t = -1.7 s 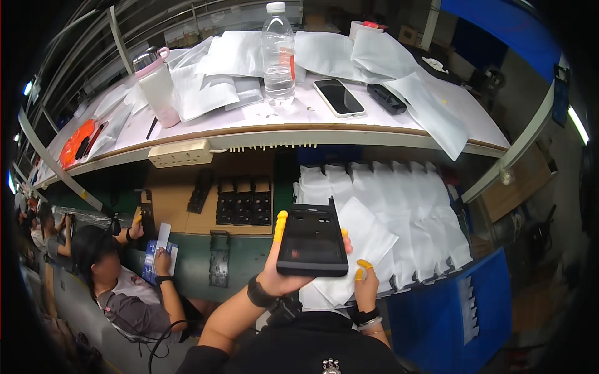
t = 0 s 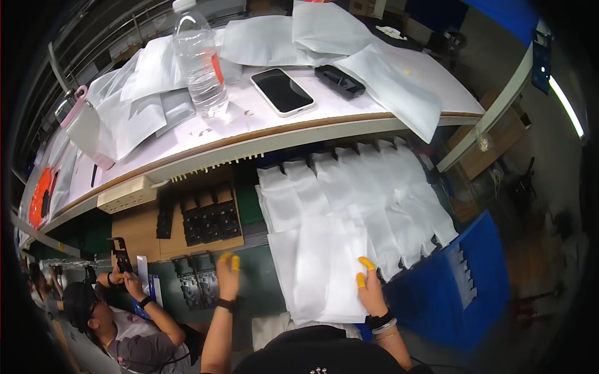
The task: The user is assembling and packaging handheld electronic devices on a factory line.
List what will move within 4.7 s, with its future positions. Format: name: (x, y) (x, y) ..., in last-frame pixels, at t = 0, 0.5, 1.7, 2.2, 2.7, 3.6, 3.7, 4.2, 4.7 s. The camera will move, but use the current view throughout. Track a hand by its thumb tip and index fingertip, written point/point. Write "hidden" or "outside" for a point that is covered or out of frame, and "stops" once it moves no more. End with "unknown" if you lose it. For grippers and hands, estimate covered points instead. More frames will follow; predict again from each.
stack of white foam sleeves: (328, 268) (324, 274) (326, 276) (322, 267) (376, 266) (383, 266) (396, 262) (337, 255) (333, 257)
black plastic device housing: hidden hidden hidden hidden (330, 260) (324, 257) (314, 259) (334, 282) (328, 283)
white foam sleeve: hidden hidden hidden hidden (294, 265) (297, 276) (281, 271) (296, 300) (288, 298)
left hand: (237, 262)/(227, 256) (307, 275)/(290, 260) (295, 284)/(297, 277) (287, 264)/(291, 262) (318, 278)/(325, 261) (305, 239)/(299, 226) (282, 240)/(283, 227) (311, 252)/(314, 234) (308, 250)/(302, 229)
right hand: (362, 277)/(363, 262) (361, 284)/(360, 267) (361, 280)/(357, 269) (355, 277)/(355, 263) (397, 285)/(425, 269) (402, 286)/(401, 272) (409, 283)/(409, 269) (344, 273)/(329, 271) (342, 269)/(328, 268)

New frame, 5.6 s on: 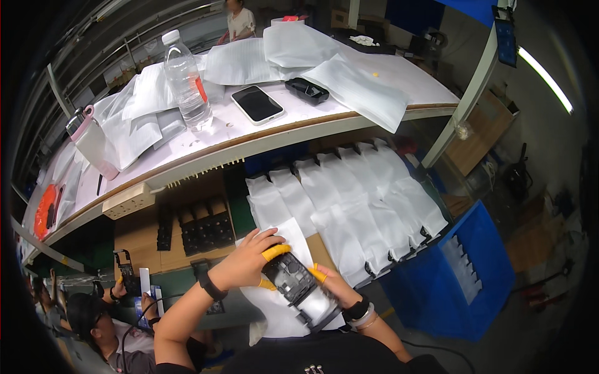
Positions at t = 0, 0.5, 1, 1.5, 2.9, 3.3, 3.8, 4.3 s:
stack of white foam sleeves: (292, 245) (339, 251) (343, 253) (340, 248) (334, 263) (328, 270) (333, 261) (333, 242)
black plastic device housing: (298, 286) (247, 245) (239, 252) (212, 243) (194, 294) stops
black plastic device housing: hidden hidden hidden hidden hidden hidden (329, 244) (317, 247)
white foam sleeve: (266, 202) (266, 202) (266, 202) (266, 202) (266, 202) (253, 210) (290, 252) (285, 256)
left hand: (273, 284)/(289, 250) (221, 263)/(286, 257) (213, 288)/(289, 264) (204, 237)/(254, 218) (249, 241)/(238, 234) (254, 228)/(244, 227) (300, 275)/(303, 271) (323, 295)/(316, 276)
right hand: (309, 271)/(300, 268) (359, 263)/(367, 242) (359, 264)/(350, 258) (352, 267)/(354, 254) (362, 276)/(356, 270) (355, 284)/(348, 277) (333, 268)/(326, 265) (322, 268)/(324, 263)

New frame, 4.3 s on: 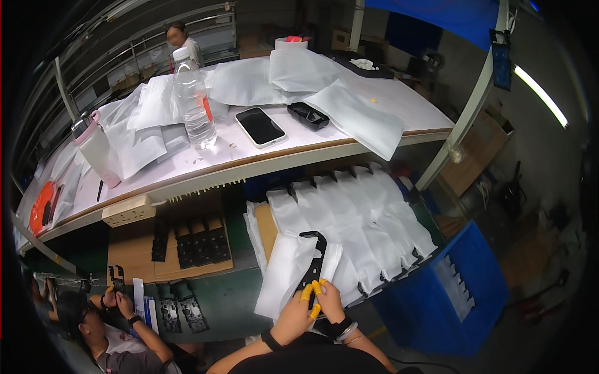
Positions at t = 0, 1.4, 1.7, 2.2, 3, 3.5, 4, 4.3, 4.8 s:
stack of white foam sleeves: (328, 262) (328, 268) (304, 313) (303, 280) (314, 276) (329, 276) (324, 280) (324, 292) (324, 280)
black plastic device housing: (313, 266) (256, 252) (222, 256) (225, 262) (203, 301) stops
black plastic device housing: hidden hidden hidden hidden hidden hidden (277, 218) (294, 242) (316, 262)
white foam sleeve: (285, 212) (285, 212) (285, 212) (285, 212) (285, 212) (285, 212) (265, 228) (324, 262) (292, 269)
left hand: (317, 312)/(310, 294) (263, 308)/(272, 270) (254, 278)/(273, 257) (249, 281)/(245, 266) (224, 319)/(214, 313) (293, 245)/(288, 232) (272, 243)/(258, 235) (254, 258)/(289, 248) (309, 297)/(299, 289)
right hand: (316, 287)/(318, 282) (317, 293)/(314, 285) (319, 292)/(316, 283) (322, 292)/(316, 286) (339, 292)/(332, 287) (351, 296)/(344, 289) (347, 296)/(341, 290) (328, 288)/(325, 281) (319, 289)/(320, 283)

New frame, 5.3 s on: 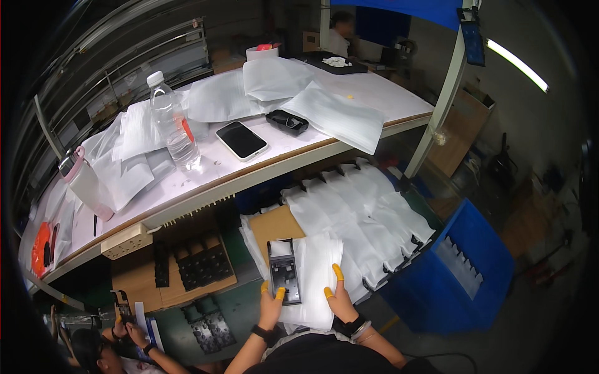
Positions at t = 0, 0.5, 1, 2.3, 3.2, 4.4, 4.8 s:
stack of white foam sleeves: (315, 280) (313, 282) (316, 282) (296, 288) (340, 265) (326, 273) (316, 279)
black plastic device housing: (285, 272) (261, 279) (268, 269) (241, 310) (212, 318) stops
white foam sleeve: (303, 211) (303, 211) (303, 211) (303, 211) (303, 211) (293, 276) hidden
left hand: (282, 290)/(268, 281) (255, 295)/(249, 288) (258, 312)/(263, 288) (257, 334)/(244, 325) (258, 260)/(253, 252) (311, 296)/(306, 287) (327, 306)/(318, 284)
right hand: (327, 289)/(335, 269) (344, 291)/(332, 289) (326, 298)/(314, 293) (325, 292)/(316, 291) (350, 289)/(349, 283) (330, 295)/(328, 293) (334, 293)/(333, 291)

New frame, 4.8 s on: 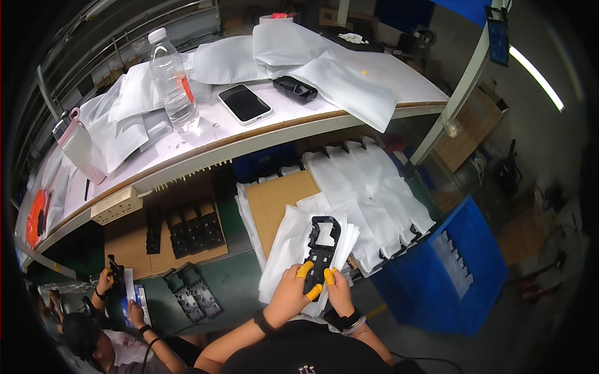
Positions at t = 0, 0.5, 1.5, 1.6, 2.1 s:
stack of white foam sleeves: (309, 257) (317, 254) (333, 247) (330, 244) (314, 252)
black plastic device housing: (320, 256) (303, 247) (277, 238) (276, 233) (229, 245)
left hand: (317, 287)/(310, 263) (298, 274)/(300, 258) (246, 246)/(290, 229) (247, 236)/(287, 224) (254, 262)/(238, 252)
right hand: (326, 274)/(325, 272) (329, 272)/(329, 264) (344, 267)/(349, 248) (344, 266)/(340, 256) (342, 270)/(341, 261)

